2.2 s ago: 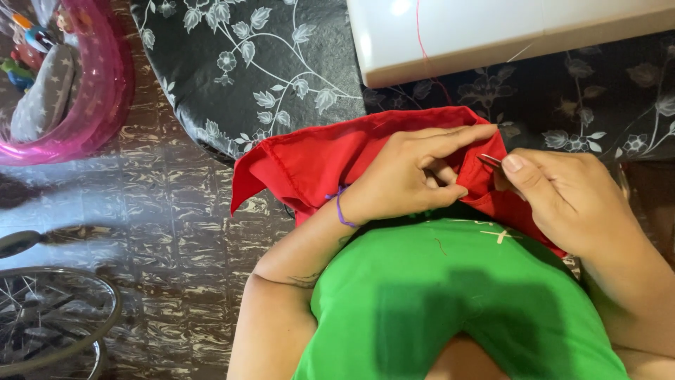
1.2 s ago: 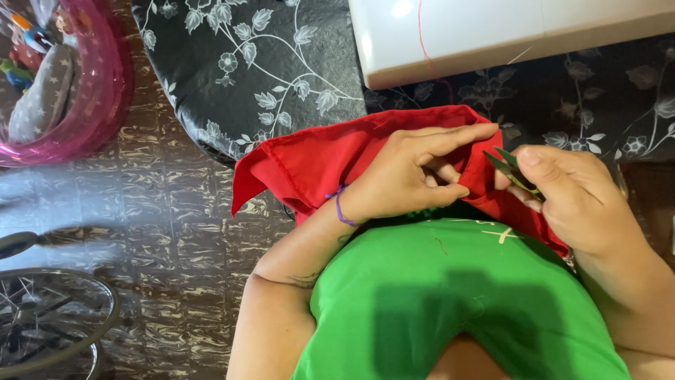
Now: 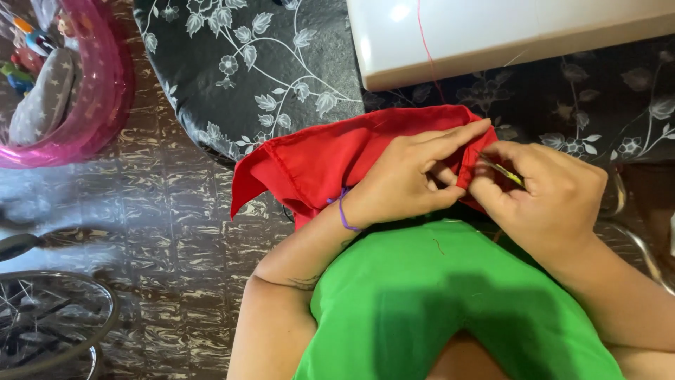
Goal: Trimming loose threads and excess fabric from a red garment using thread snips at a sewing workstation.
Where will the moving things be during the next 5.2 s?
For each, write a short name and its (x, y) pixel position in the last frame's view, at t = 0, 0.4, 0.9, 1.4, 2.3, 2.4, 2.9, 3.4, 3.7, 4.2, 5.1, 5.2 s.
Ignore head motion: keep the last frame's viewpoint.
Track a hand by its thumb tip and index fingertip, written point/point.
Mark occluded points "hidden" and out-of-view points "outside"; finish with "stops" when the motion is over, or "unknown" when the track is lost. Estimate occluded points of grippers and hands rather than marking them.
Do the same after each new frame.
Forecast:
red garment: (355, 151) (356, 151) (356, 155) (358, 151) (351, 169) (347, 167) (410, 167) (355, 162) stops
yellow-handled thread snips: (507, 174) (498, 173) (502, 188) (537, 184) (564, 181) (570, 174) (573, 165) (575, 139) (546, 141) (541, 141) (523, 151) (520, 151)
left hand: (459, 184)/(488, 125) (455, 184)/(488, 125) (462, 186)/(490, 131) (464, 187)/(480, 116) (471, 164)/(477, 155) (462, 154)/(468, 147) (396, 133)/(388, 121) (484, 151)/(495, 147) (472, 146)/(494, 141) (493, 161)/(492, 148) (486, 160)/(481, 150) (485, 160)/(480, 150)
right hand: (490, 164)/(484, 156) (487, 164)/(482, 161) (474, 179)/(486, 175) (483, 183)/(498, 174) (531, 199)/(511, 168) (537, 200)/(516, 166) (558, 183)/(542, 151) (556, 149)/(554, 130) (499, 158)/(501, 144) (500, 155)/(499, 147) (482, 166)/(503, 177) (483, 166)/(508, 181)

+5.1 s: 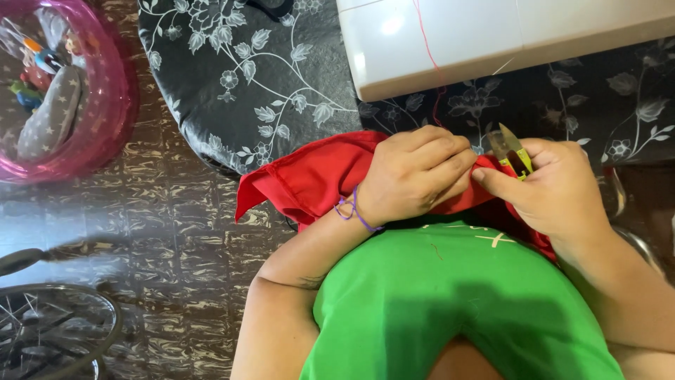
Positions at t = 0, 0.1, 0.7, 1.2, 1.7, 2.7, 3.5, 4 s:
yellow-handled thread snips: (514, 157) (511, 157) (512, 159) (509, 162) (518, 158) (540, 159) (500, 191) (497, 189)
right hand: (475, 172)/(496, 183) (476, 173)/(501, 187) (476, 180)/(495, 187) (473, 179)/(494, 192) (475, 173)/(487, 170) (494, 169)/(516, 144) (491, 189)/(478, 199) (488, 187)/(476, 199)

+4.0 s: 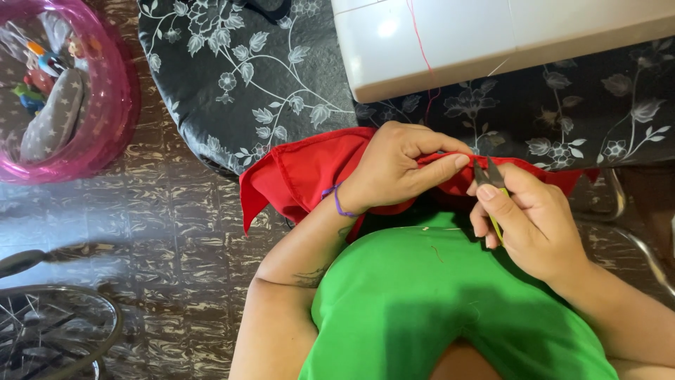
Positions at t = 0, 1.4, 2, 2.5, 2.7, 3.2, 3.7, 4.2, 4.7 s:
yellow-handled thread snips: (493, 188) (494, 186) (510, 175) (498, 186) (496, 184) (506, 181) (500, 185) (506, 178) (520, 165)
right hand: (483, 186)/(471, 198) (485, 184)/(476, 198) (503, 178)/(488, 182) (489, 184)/(480, 199) (486, 185)/(480, 200) (498, 180)/(491, 201) (489, 184)/(484, 201) (496, 177)/(489, 195) (515, 166)/(503, 177)

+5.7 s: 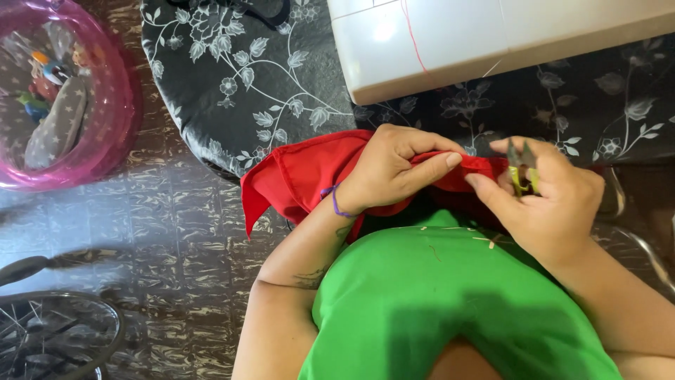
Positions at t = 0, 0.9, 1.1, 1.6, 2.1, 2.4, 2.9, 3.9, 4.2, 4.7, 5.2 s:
yellow-handled thread snips: (522, 170) (508, 166) (510, 164) (484, 166) (516, 140) (510, 151) (518, 139) (504, 153) (513, 155) (503, 156) (492, 166)
left hand: (456, 159)/(464, 156) (456, 160)/(468, 153) (462, 164)/(465, 156) (453, 163)/(445, 165) (459, 149)/(462, 143) (443, 143)/(456, 141) (453, 142)/(465, 143) (442, 150)/(454, 152) (447, 146)/(475, 151) (459, 153)/(459, 149) (458, 152)/(457, 138)
right hand: (472, 172)/(501, 145) (465, 160)/(475, 150) (484, 148)/(485, 150) (467, 154)/(484, 146) (485, 144)/(485, 144) (478, 151)/(481, 142) (476, 156)/(486, 132) (465, 162)/(475, 147) (482, 159)/(479, 150) (483, 156)/(473, 147) (506, 163)/(497, 188)

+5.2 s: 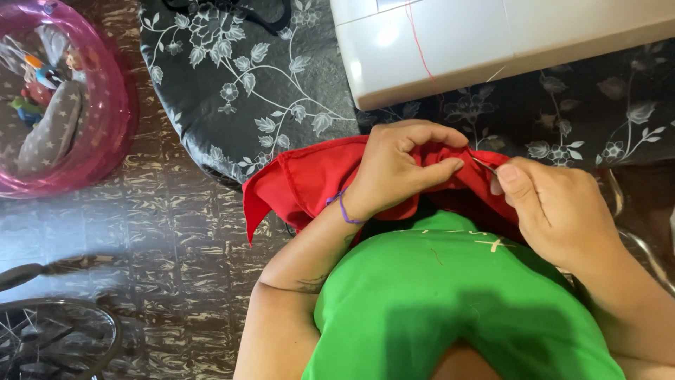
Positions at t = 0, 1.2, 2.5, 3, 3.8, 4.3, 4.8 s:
yellow-handled thread snips: (496, 171) (490, 165) (490, 165) (515, 166) (490, 164) (521, 156) (504, 149)
right hand: (511, 169)/(500, 193) (501, 158)/(500, 195) (502, 159)/(507, 200) (531, 154)/(514, 196) (501, 160)/(503, 193) (536, 143)/(512, 179) (472, 147)/(475, 139)

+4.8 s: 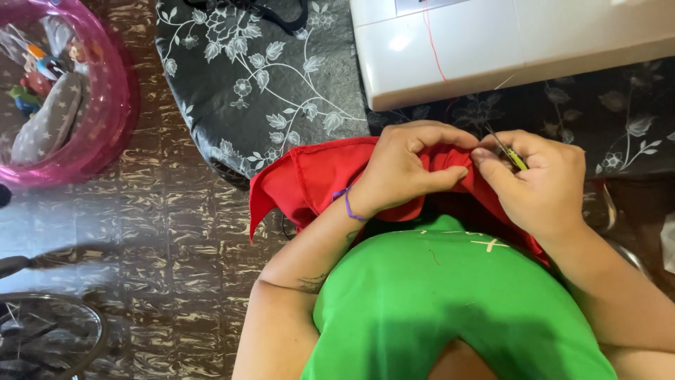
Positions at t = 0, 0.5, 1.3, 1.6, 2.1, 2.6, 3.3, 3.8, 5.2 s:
yellow-handled thread snips: (510, 154) (511, 139) (507, 182) (505, 181) (504, 178) (546, 168) (568, 170) (495, 175) (473, 190)
left hand: (468, 170)/(472, 145) (460, 170)/(462, 148) (470, 162)/(477, 146) (471, 163)/(476, 143) (469, 164)/(476, 143) (467, 165)/(478, 139) (473, 166)/(472, 143) (459, 147)/(459, 139) (461, 147)/(453, 154)
right hand: (480, 150)/(483, 143) (481, 148)/(495, 166) (502, 187)/(496, 179) (501, 185)/(497, 180) (498, 182)/(495, 174) (532, 166)/(515, 170) (578, 174)/(558, 164) (477, 177)/(504, 164) (463, 194)/(475, 183)

